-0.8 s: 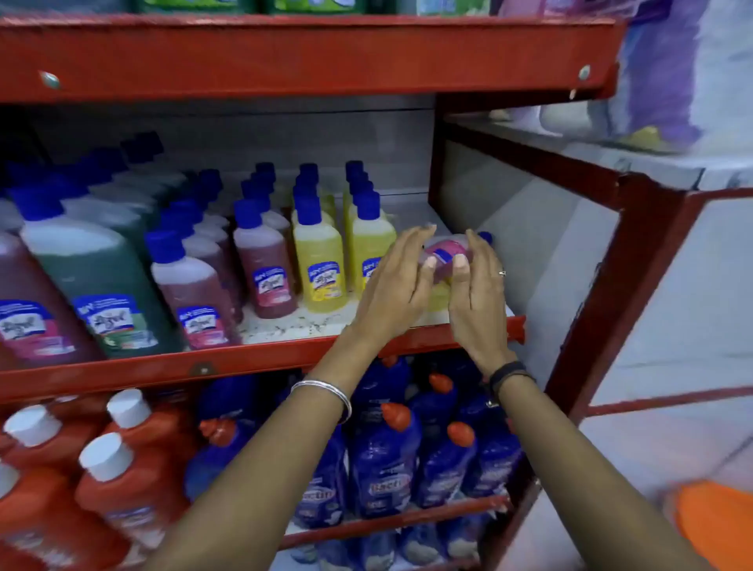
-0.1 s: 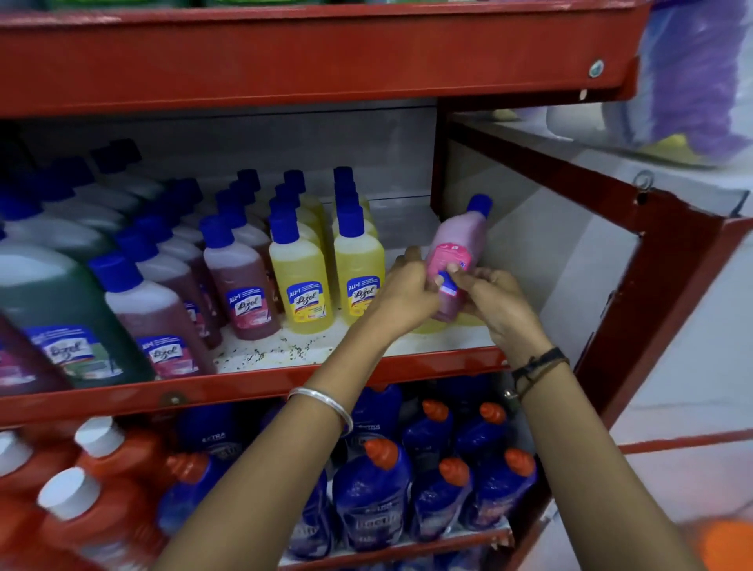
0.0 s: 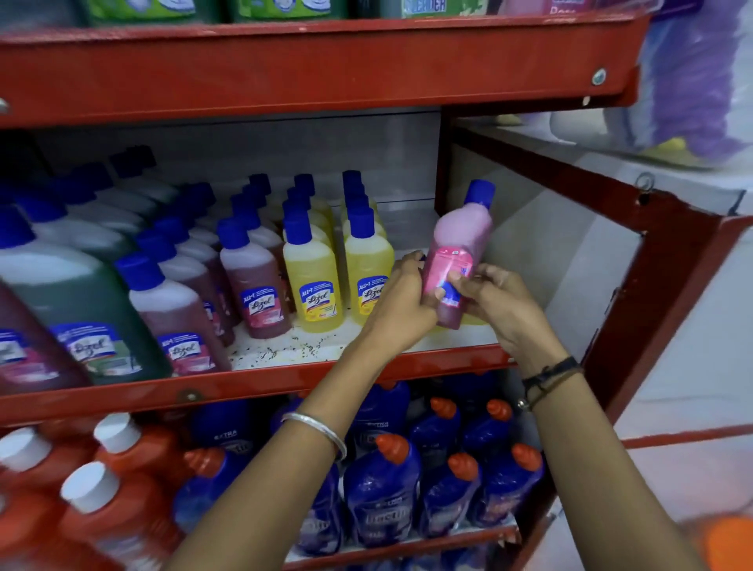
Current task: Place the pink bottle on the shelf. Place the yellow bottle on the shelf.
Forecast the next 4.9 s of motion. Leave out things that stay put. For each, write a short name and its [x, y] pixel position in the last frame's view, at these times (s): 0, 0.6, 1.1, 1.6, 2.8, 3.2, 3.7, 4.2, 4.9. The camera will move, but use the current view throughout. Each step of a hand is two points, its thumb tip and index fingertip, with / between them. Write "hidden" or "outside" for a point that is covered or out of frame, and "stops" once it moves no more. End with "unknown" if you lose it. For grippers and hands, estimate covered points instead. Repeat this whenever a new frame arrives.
small pink bottle with blue cap: [456, 257] [263, 295] [260, 297] [249, 300] stops
small yellow bottle with blue cap: [430, 306] [430, 306] [430, 306] [430, 306] [432, 277] [370, 284] [316, 299] [317, 299] [311, 301]
left hand: [440, 292]/[428, 255] [253, 349]/[231, 299] [278, 347]/[236, 304] [263, 373]/[223, 305] [418, 314]/[414, 286] [360, 342]/[345, 291] [323, 352]/[301, 306] [319, 367]/[291, 296] [426, 310]/[421, 288]
right hand: [447, 275]/[450, 271] [269, 328]/[273, 290] [294, 311]/[288, 302] [258, 330]/[275, 308] [425, 299]/[431, 299] [370, 323]/[376, 288] [332, 308]/[336, 311] [322, 331]/[329, 306] [437, 272]/[436, 268]

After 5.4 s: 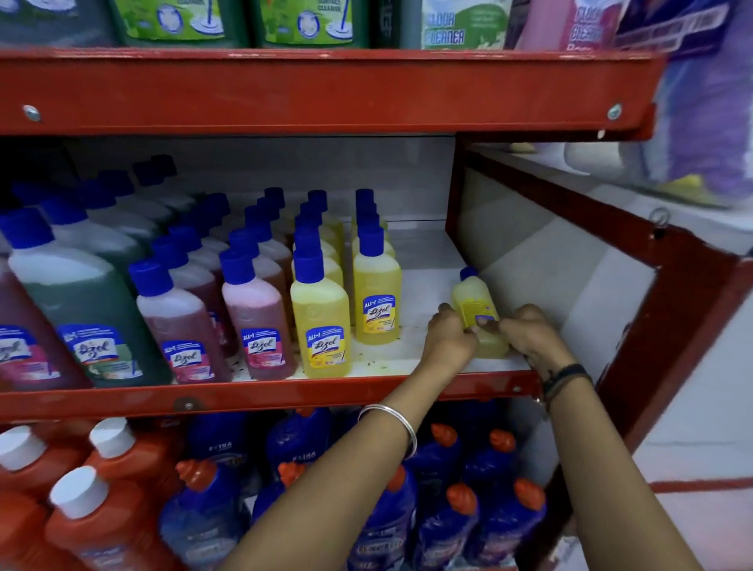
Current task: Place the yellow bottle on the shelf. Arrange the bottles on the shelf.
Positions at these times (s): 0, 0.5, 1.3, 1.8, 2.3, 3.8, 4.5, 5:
small yellow bottle with blue cap: [478, 312] [419, 301] [391, 309] [389, 320] stops
left hand: [472, 332]/[453, 322] [402, 353]/[390, 303] [385, 371]/[369, 306] [314, 305]/[295, 266] [309, 293]/[308, 247] [147, 296]/[153, 257] outside outside
right hand: [475, 323]/[488, 331] [418, 323]/[426, 299] [393, 341]/[409, 308] [398, 304]/[426, 288] [366, 277]/[378, 271] [214, 285]/[244, 260] outside/[51, 208] outside

